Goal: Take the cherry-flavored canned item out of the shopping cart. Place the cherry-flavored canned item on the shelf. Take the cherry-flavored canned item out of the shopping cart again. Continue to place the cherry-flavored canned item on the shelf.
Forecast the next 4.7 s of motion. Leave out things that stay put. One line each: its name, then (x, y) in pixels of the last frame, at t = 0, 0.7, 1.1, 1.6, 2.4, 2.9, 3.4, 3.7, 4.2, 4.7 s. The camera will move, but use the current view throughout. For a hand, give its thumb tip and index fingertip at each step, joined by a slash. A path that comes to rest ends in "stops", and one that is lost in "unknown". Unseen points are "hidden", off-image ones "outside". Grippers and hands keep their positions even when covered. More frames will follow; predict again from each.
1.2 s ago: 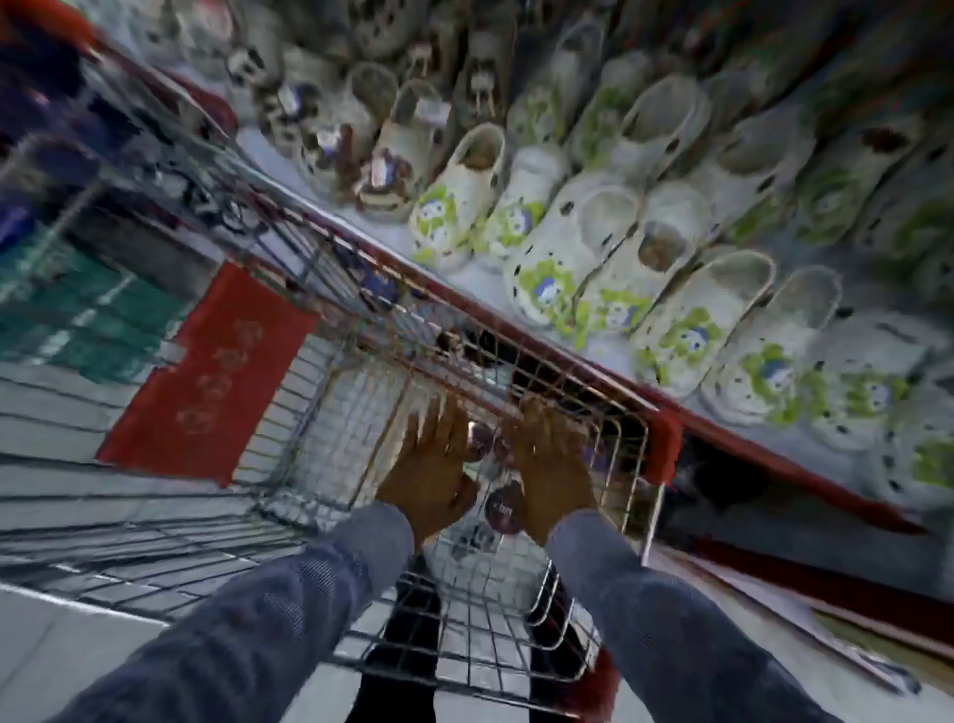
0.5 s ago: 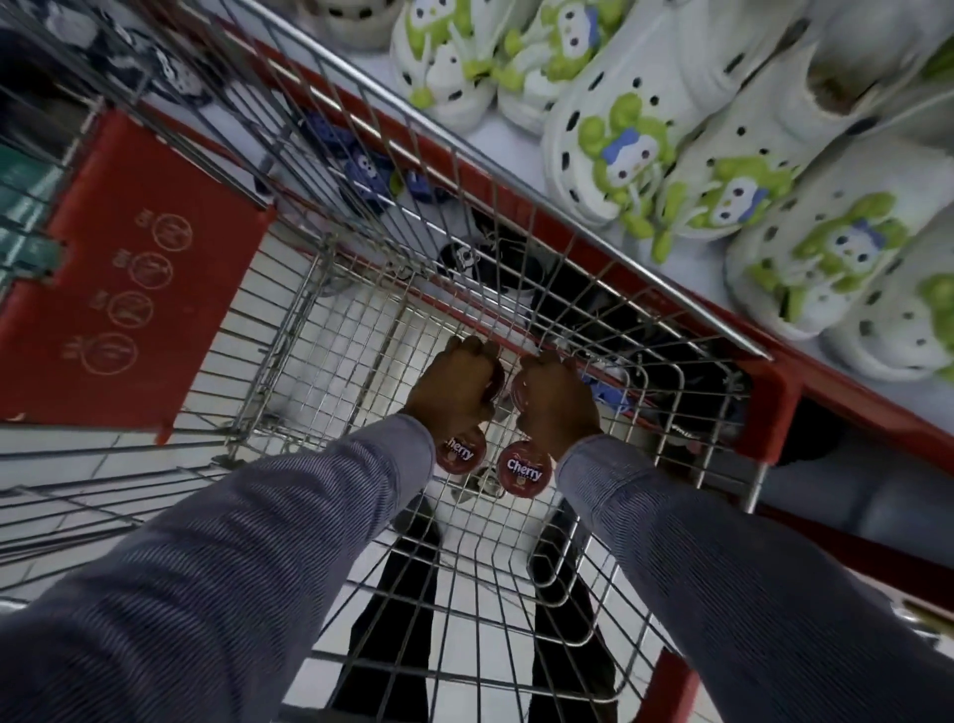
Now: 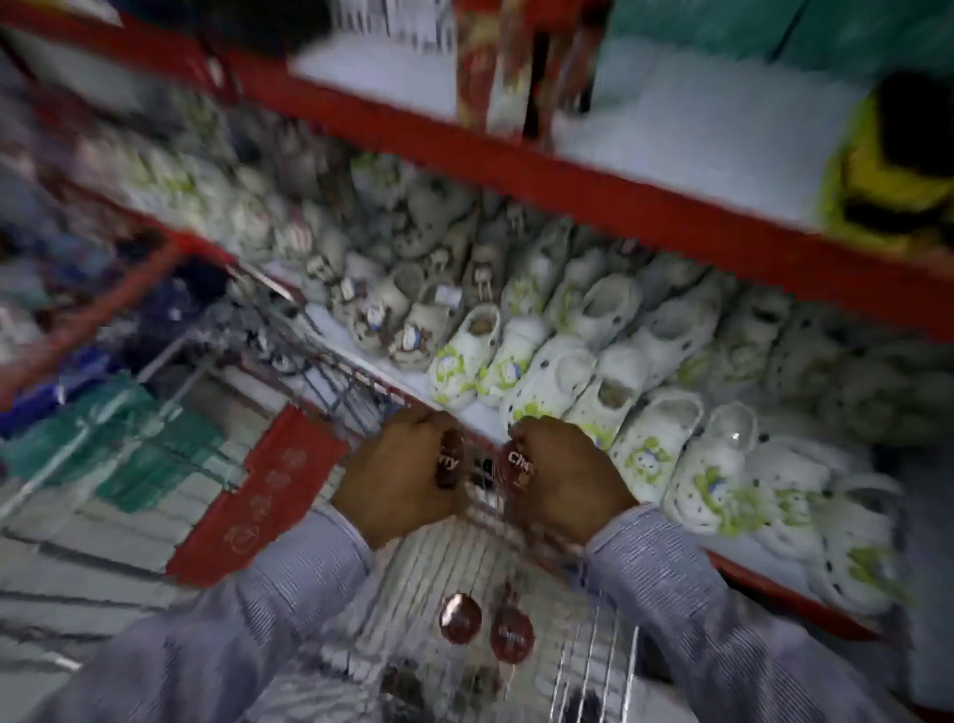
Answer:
round dark red Cherry tin: (447, 458) (657, 92) (658, 122) (643, 125) stops
round dark red Cherry tin: (517, 465) (758, 97) (720, 132) (735, 141) stops
round dark red Cherry tin: (459, 617) hidden hidden hidden hidden hidden (459, 494) (496, 336) (668, 95) (652, 161)
round dark red Cherry tin: (511, 635) hidden hidden hidden (507, 623) (511, 562) (517, 486) (577, 329) (742, 123) (715, 179)
left hand: (462, 494)/(452, 460) (692, 125)/(669, 68) (680, 128)/(653, 111) (674, 179)/(692, 84) (476, 608)/(477, 564) (457, 625)/(465, 603) (465, 531)/(459, 484) (507, 391)/(504, 321) (696, 130)/(663, 36) (696, 150)/(654, 84)
right hand: (499, 498)/(513, 451) (717, 153)/(773, 50) (706, 154)/(736, 115) (717, 201)/(772, 78) (502, 610)/(505, 579) (494, 651)/(507, 592) (503, 516)/(521, 471) (558, 381)/(587, 332) (732, 120)/(766, 102) (715, 166)/(758, 125)

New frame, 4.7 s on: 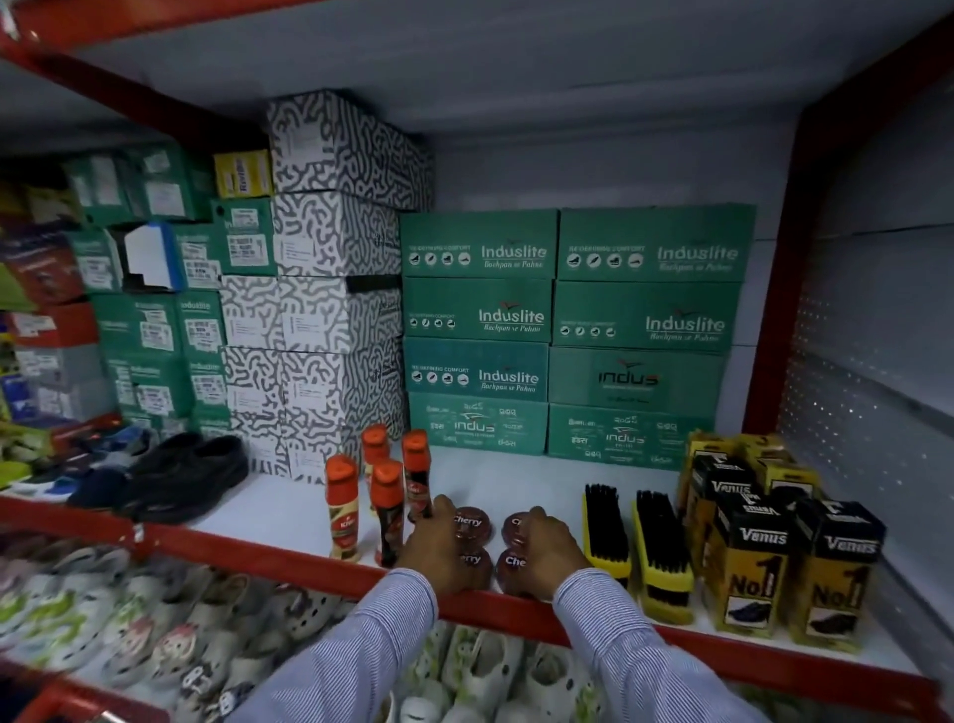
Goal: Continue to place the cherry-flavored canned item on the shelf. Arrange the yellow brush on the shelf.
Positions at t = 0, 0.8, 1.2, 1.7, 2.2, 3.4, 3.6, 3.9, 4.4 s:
yellow shoe brush with black bristles: (605, 531) (605, 531) (605, 531) (605, 531) (605, 531) (606, 544) (606, 543) (608, 544) (627, 532)
left hand: (488, 564)/(456, 523) (490, 520)/(487, 514) (492, 521)/(494, 517) (479, 556)/(475, 540) (482, 571)/(479, 548) (616, 578)/(626, 513) (614, 576)/(628, 515) (617, 576)/(629, 514) (740, 554)/(770, 495)
right hand: (503, 572)/(524, 534) (520, 532)/(512, 536) (523, 533)/(507, 533) (518, 554)/(512, 540) (518, 575)/(510, 579) (656, 582)/(640, 504) (667, 584)/(640, 509) (670, 578)/(639, 505) (823, 541)/(827, 474)

